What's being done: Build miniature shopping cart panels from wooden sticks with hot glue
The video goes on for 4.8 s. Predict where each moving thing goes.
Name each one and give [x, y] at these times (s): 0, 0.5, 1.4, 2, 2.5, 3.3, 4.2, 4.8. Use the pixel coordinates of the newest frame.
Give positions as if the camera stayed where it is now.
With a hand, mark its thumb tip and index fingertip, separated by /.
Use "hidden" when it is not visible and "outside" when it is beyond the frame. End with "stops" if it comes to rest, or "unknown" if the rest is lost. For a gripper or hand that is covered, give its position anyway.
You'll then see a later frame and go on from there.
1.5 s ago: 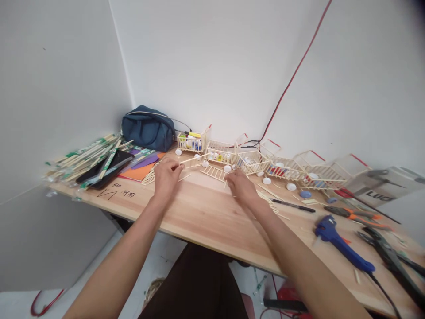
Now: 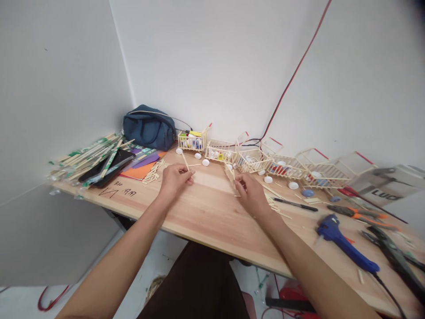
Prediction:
ladder-like wooden stick panel: [230, 175] [231, 176] [232, 177] [235, 174] [244, 167] [235, 175] stops
ladder-like wooden stick panel: [187, 165] [209, 172] [222, 174] [215, 170] [216, 171] [220, 172] stops
left hand: [195, 171]/[192, 177] [212, 185]/[210, 190] [225, 189]/[222, 194] [221, 184]/[216, 189] [219, 186]/[215, 189] [224, 188]/[218, 192] [223, 185]/[219, 187] [222, 184]/[218, 187]
right hand: [237, 182]/[236, 184] [236, 186]/[236, 188] [239, 187]/[240, 189] [244, 182]/[246, 185] [253, 176]/[255, 179] [241, 187]/[241, 189] stops

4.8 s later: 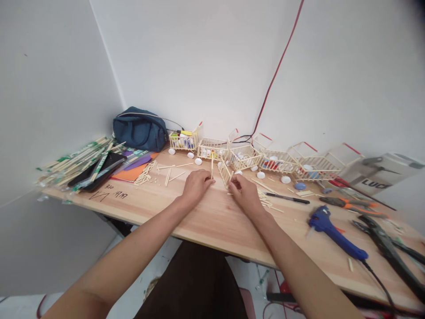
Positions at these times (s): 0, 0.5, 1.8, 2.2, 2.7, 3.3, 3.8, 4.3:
ladder-like wooden stick panel: [212, 168] [210, 168] [210, 169] [205, 169] [203, 169] [202, 171] [199, 172] [198, 175]
left hand: [214, 182]/[210, 185] [213, 181]/[208, 185] [216, 184]/[210, 188] [214, 182]/[209, 186] [214, 184]/[211, 186] [207, 186]/[207, 187] [209, 180]/[207, 180] [239, 186]/[243, 166]
right hand: [231, 184]/[230, 185] [232, 183]/[231, 186] [231, 183]/[231, 185] [230, 178]/[232, 183] [231, 180]/[230, 180] [230, 183]/[231, 187] [244, 173]/[239, 177] [245, 173]/[240, 175]

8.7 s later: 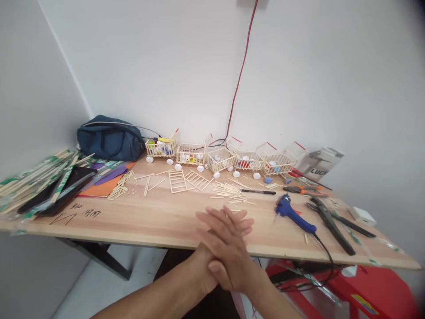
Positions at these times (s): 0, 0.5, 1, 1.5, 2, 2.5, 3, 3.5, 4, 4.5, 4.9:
left hand: [231, 217]/[246, 216] [230, 185]/[230, 186] [213, 175]/[207, 184] [211, 173]/[208, 181] [213, 175]/[213, 176] [213, 182]/[216, 178] [215, 182]/[216, 184] [195, 160]/[195, 172] [134, 156]/[137, 152] [158, 146]/[163, 146] [209, 184]/[201, 192]
right hand: [207, 264]/[196, 228] [243, 188]/[232, 185] [209, 174]/[213, 181] [212, 174]/[210, 180] [214, 172]/[213, 181] [213, 174]/[209, 181] [218, 171]/[207, 180] [225, 166]/[209, 176] [236, 163]/[223, 170] [235, 164]/[223, 170] [207, 182]/[213, 192]

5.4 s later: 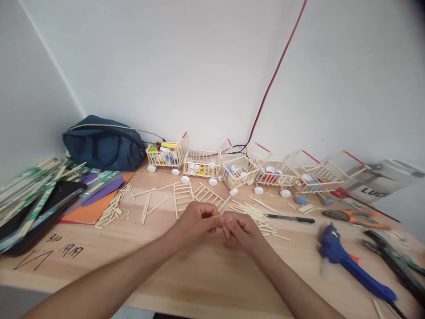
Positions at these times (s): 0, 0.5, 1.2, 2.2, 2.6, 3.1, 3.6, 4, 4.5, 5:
pair of thin wooden sticks: [262, 204] [262, 204] hidden [259, 199] [244, 190] [226, 208] [221, 212] [221, 213] [222, 214] [233, 206]
left hand: [227, 221]/[217, 229] [222, 214]/[211, 225] [221, 214]/[209, 226] [209, 207]/[200, 215] [186, 191]/[183, 198] [217, 207]/[216, 205] [221, 219]/[219, 211] [224, 223]/[218, 222] [226, 223]/[221, 226] [211, 211]/[212, 215]
right hand: [226, 215]/[231, 238] [223, 217]/[227, 234] [239, 203]/[239, 212] [269, 201]/[264, 202] [247, 197]/[246, 199] [225, 205]/[230, 212] [220, 210]/[226, 214] [219, 209]/[226, 214] [220, 209]/[223, 216] [233, 198]/[233, 207]

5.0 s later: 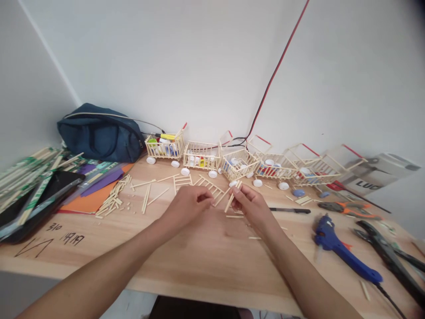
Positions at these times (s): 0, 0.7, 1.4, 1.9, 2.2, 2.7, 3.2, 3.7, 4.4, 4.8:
ladder-like wooden stick panel: [183, 183] [183, 183] [183, 183] [183, 183] [186, 194] [196, 190] [209, 194] [216, 196] stops
pair of thin wooden sticks: [232, 197] [237, 196] [238, 195] [238, 195] [237, 195] [239, 193] [233, 198] [231, 198] [220, 222] [219, 222]
left hand: [211, 201]/[212, 205] [196, 169]/[189, 187] [176, 188]/[181, 190] unknown
right hand: [233, 189]/[232, 197] [237, 186]/[238, 198] [238, 185]/[239, 197] [238, 185]/[240, 198] [237, 186]/[240, 198] [239, 185]/[239, 196] [231, 193]/[231, 204] [228, 200]/[227, 209] [213, 214]/[213, 228] [212, 214]/[214, 229]

